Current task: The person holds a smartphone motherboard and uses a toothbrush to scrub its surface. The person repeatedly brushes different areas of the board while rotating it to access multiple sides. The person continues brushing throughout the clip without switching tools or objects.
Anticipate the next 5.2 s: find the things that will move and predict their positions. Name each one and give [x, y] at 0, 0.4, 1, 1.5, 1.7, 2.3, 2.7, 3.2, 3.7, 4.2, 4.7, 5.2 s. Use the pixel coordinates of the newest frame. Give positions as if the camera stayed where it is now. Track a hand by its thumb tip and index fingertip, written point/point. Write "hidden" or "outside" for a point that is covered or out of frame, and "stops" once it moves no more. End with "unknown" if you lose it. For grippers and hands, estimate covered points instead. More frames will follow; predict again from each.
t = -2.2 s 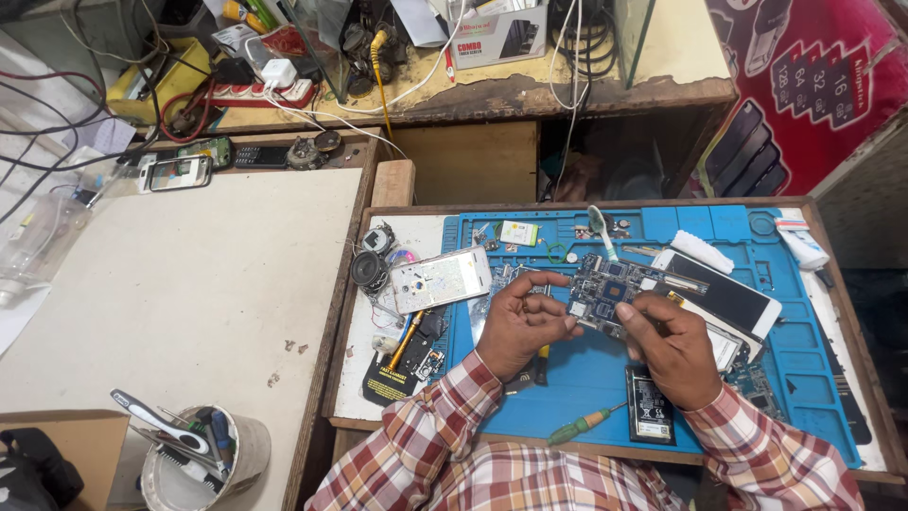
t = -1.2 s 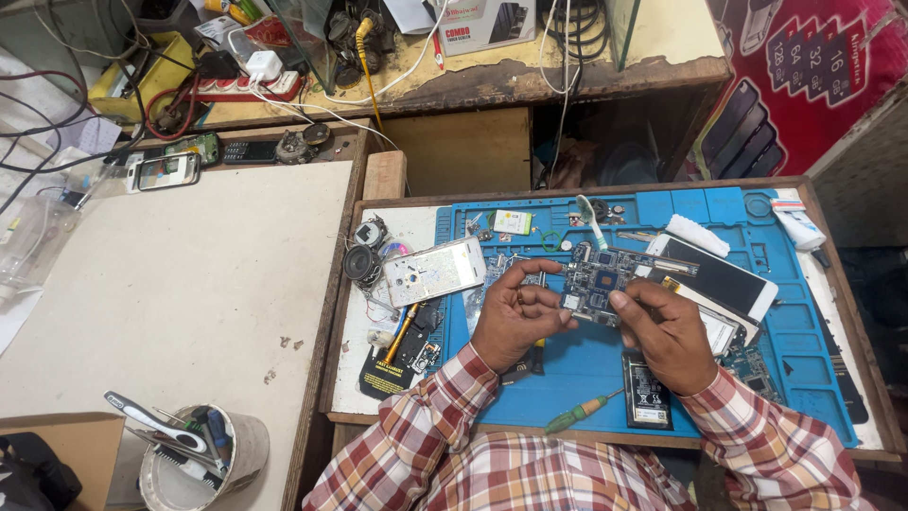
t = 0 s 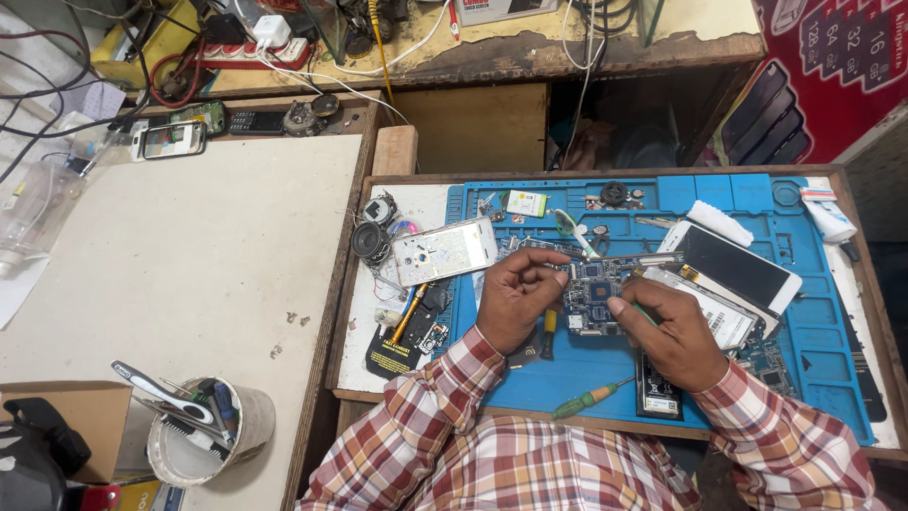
blue smartphone motherboard: [600, 294] [599, 297] [601, 299] [599, 297] [599, 296] [599, 297] [593, 273] [520, 219] [552, 231] [557, 254] [549, 265] [553, 268]
green and white toothbrush: [616, 281] [612, 283] [613, 280] [611, 281] [611, 280] [612, 280] [616, 270] [637, 239] [603, 272] stops
left hand: [562, 279]/[566, 260] [566, 283]/[564, 268] [570, 289]/[562, 278] [569, 287]/[576, 276] [568, 286]/[574, 278] [567, 284]/[569, 277] [574, 282]/[581, 260] [503, 230]/[520, 221] [520, 243]/[547, 243] [528, 263]/[551, 243] [530, 286]/[543, 230] [553, 303]/[548, 215]
right hand: [614, 306]/[617, 321] [614, 307]/[621, 325] [617, 307]/[624, 325] [615, 307]/[628, 326] [616, 306]/[629, 325] [616, 306]/[620, 322] [623, 294]/[613, 311] [648, 281]/[630, 252] [622, 295]/[611, 266] [626, 295]/[608, 277] [621, 299]/[602, 270] [617, 298]/[603, 258]

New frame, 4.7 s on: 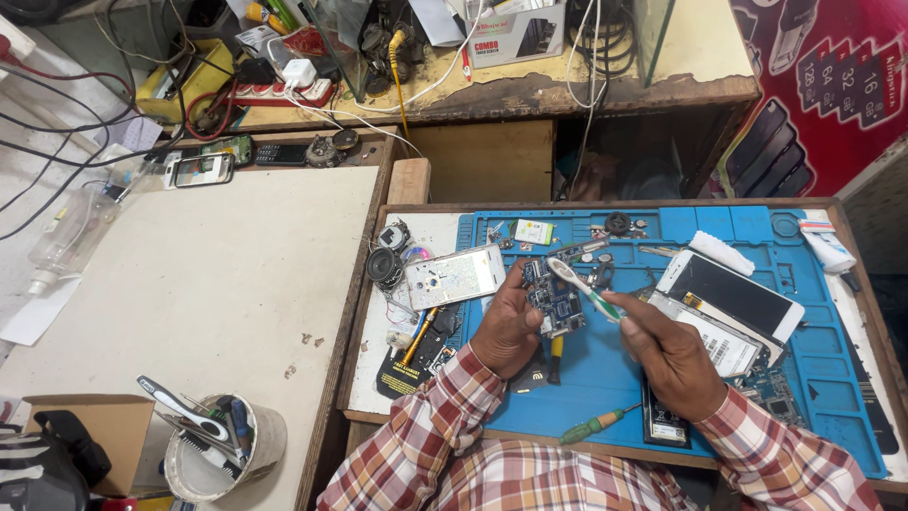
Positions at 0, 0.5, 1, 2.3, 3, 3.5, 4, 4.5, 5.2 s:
blue smartphone motherboard: [556, 292] [560, 295] [547, 283] [555, 285] [526, 274] [539, 279] [548, 289] [555, 292] [537, 291]
green and white toothbrush: [606, 308] [605, 302] [591, 318] [591, 321] [585, 322] [587, 320] [601, 309] [613, 301] [660, 272]
left hand: [537, 313]/[550, 259] [559, 328]/[555, 245] [539, 311]/[540, 237] [561, 326]/[552, 244] [527, 297]/[511, 230] [534, 309]/[529, 236] [545, 322]/[540, 241] [556, 332]/[548, 244] [502, 291]/[543, 242]
right hand: [627, 327]/[607, 299] [622, 326]/[609, 287] [609, 345]/[589, 303] [606, 342]/[588, 301] [602, 341]/[583, 300] [603, 343]/[585, 301] [613, 332]/[595, 289] [623, 319]/[615, 277] [664, 301]/[661, 258]

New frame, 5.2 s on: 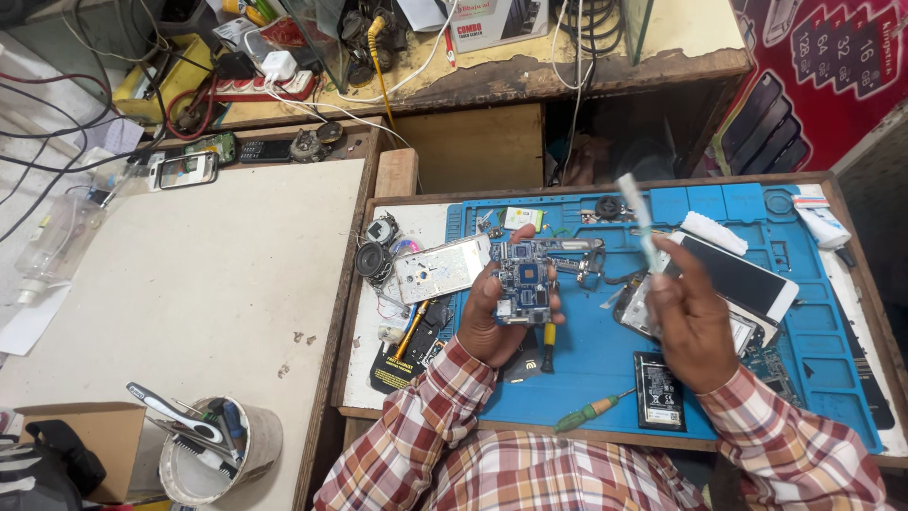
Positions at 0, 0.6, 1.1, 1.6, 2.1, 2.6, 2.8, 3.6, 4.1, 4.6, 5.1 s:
blue smartphone motherboard: [526, 278] [551, 311] [556, 310] [533, 269] [535, 269] [535, 271] [525, 267] [520, 263] [497, 250] [490, 242] [503, 244]
green and white toothbrush: [651, 253] [635, 262] [645, 255] [632, 265] [617, 270] [582, 299] [572, 305] [571, 309] [564, 320] [580, 300] [587, 291]
left hand: [490, 280]/[531, 227] [512, 300]/[579, 267] [519, 301]/[578, 264] [510, 298]/[544, 249] [513, 295]/[546, 254] [521, 300]/[545, 250] [517, 297]/[532, 244] [529, 301]/[524, 243] [469, 283]/[504, 229] [443, 250]/[495, 232] [464, 253]/[499, 228]
right hand: [655, 282]/[652, 238] [621, 310]/[621, 289] [637, 298]/[627, 283] [649, 290]/[640, 256] [629, 300]/[626, 264] [599, 328]/[589, 289] [594, 338]/[585, 298] [591, 340]/[582, 300] [594, 348]/[575, 315] [604, 327]/[591, 293] [610, 324]/[600, 287]

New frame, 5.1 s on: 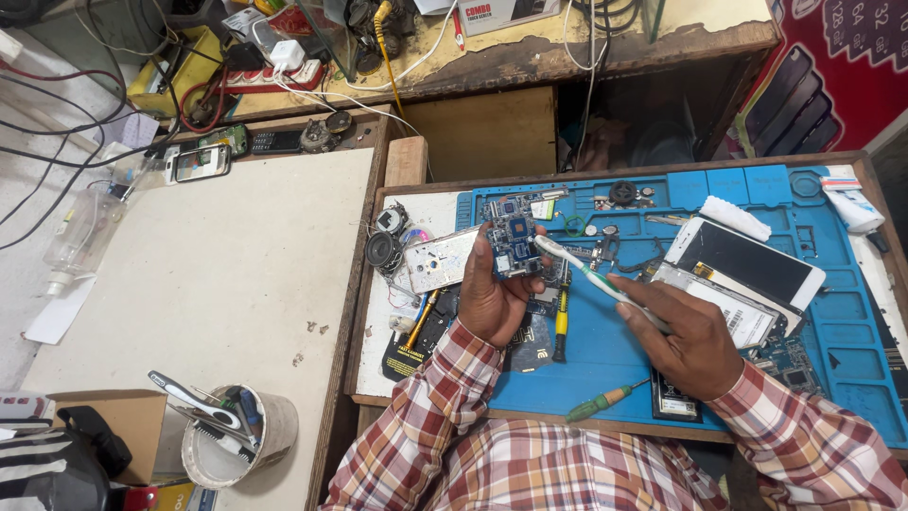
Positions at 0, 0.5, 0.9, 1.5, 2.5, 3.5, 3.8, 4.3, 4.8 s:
blue smartphone motherboard: [514, 233] [552, 270] [590, 292] [599, 283] [598, 295] [575, 274] [554, 257] [554, 263] [561, 265]
green and white toothbrush: [600, 281] [674, 236] [645, 246] [662, 243] [664, 237] [679, 225] [648, 249] [605, 277] [608, 268]
left hand: [474, 242]/[510, 217] [506, 263]/[560, 249] [532, 274]/[591, 285] [548, 287]/[597, 288] [555, 299]/[587, 290] [533, 258]/[584, 250] [531, 256]/[563, 242] [536, 257]/[554, 223] [542, 261]/[570, 241]
right hand: [624, 314]/[614, 277] [656, 288]/[648, 261] [646, 298]/[635, 284] [656, 288]/[646, 276] [653, 291]/[645, 273] [680, 277]/[676, 237] [655, 289]/[656, 243] [634, 313]/[615, 276] [636, 308]/[620, 268]

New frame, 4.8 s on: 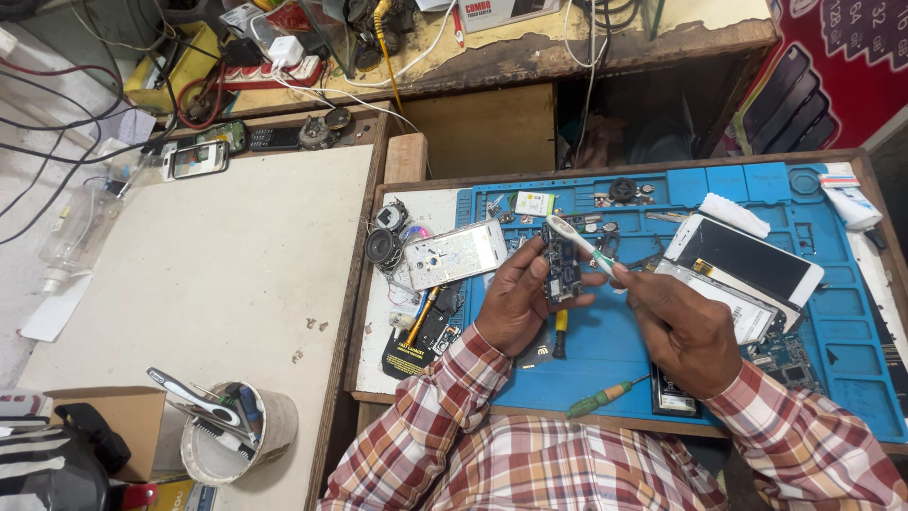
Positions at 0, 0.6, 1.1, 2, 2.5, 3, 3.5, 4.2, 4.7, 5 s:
blue smartphone motherboard: [560, 261] [556, 258] [550, 256] [533, 264] [533, 269] [534, 270] [534, 268] [535, 270] [547, 272] [542, 247]
green and white toothbrush: [607, 264] [599, 271] [595, 271] [584, 281] [603, 269] [601, 275] [609, 270] [601, 276] [605, 272] [594, 282]
left hand: [542, 258]/[570, 237] [541, 259]/[551, 214] [523, 249]/[553, 222] [499, 241]/[551, 226] [511, 247]/[547, 235] [520, 252]/[551, 227] [520, 255]/[546, 225] [514, 255]/[549, 232] [525, 258]/[563, 237] [526, 251]/[528, 202]
right hand: [636, 304]/[619, 264] [624, 314]/[609, 267] [616, 318]/[604, 266] [623, 322]/[596, 287] [637, 306]/[617, 271] [637, 312]/[616, 277] [644, 309]/[625, 274] [637, 312]/[616, 277] [638, 313]/[619, 276] [623, 319]/[601, 281]

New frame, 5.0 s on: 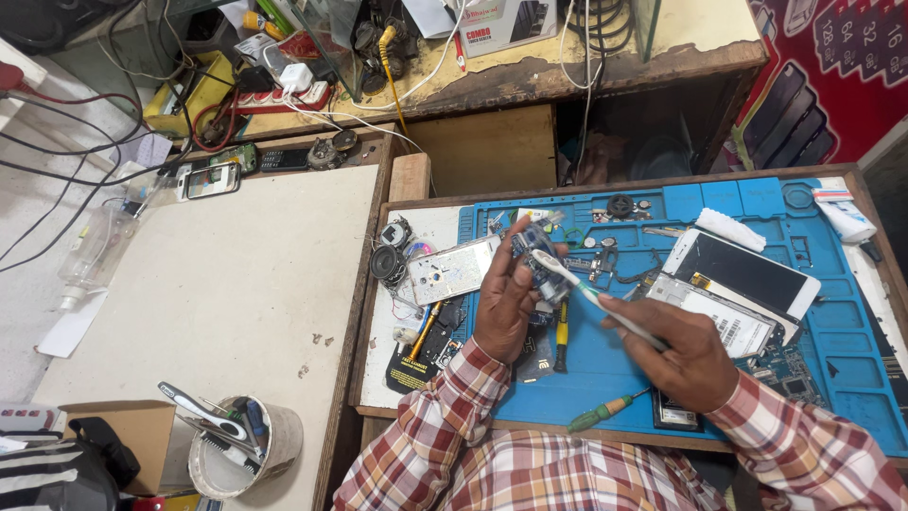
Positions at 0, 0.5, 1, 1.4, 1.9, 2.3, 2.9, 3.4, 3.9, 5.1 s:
blue smartphone motherboard: [541, 261] [509, 235] [507, 234] [538, 249] [543, 260] [555, 275] [552, 279] [554, 281] [544, 281] [541, 283]
green and white toothbrush: [593, 295] [602, 288] [602, 286] [610, 279] [598, 291] [599, 288] [601, 288] [603, 290] [613, 283] [589, 299]
left hand: [524, 265]/[526, 218] [522, 258]/[494, 210] [522, 259]/[494, 211] [545, 280]/[530, 220] [518, 265]/[526, 215] [542, 281]/[539, 224] [547, 290]/[545, 229] [544, 288]/[549, 233] [529, 282]/[540, 234] [526, 279]/[544, 231]
right hand: [623, 332]/[599, 294] [632, 319]/[615, 287] [634, 319]/[615, 285] [637, 314]/[620, 282] [626, 322]/[612, 290] [626, 327]/[613, 293] [628, 328]/[613, 292] [630, 326]/[616, 288] [636, 320]/[629, 287] [618, 337]/[602, 300]

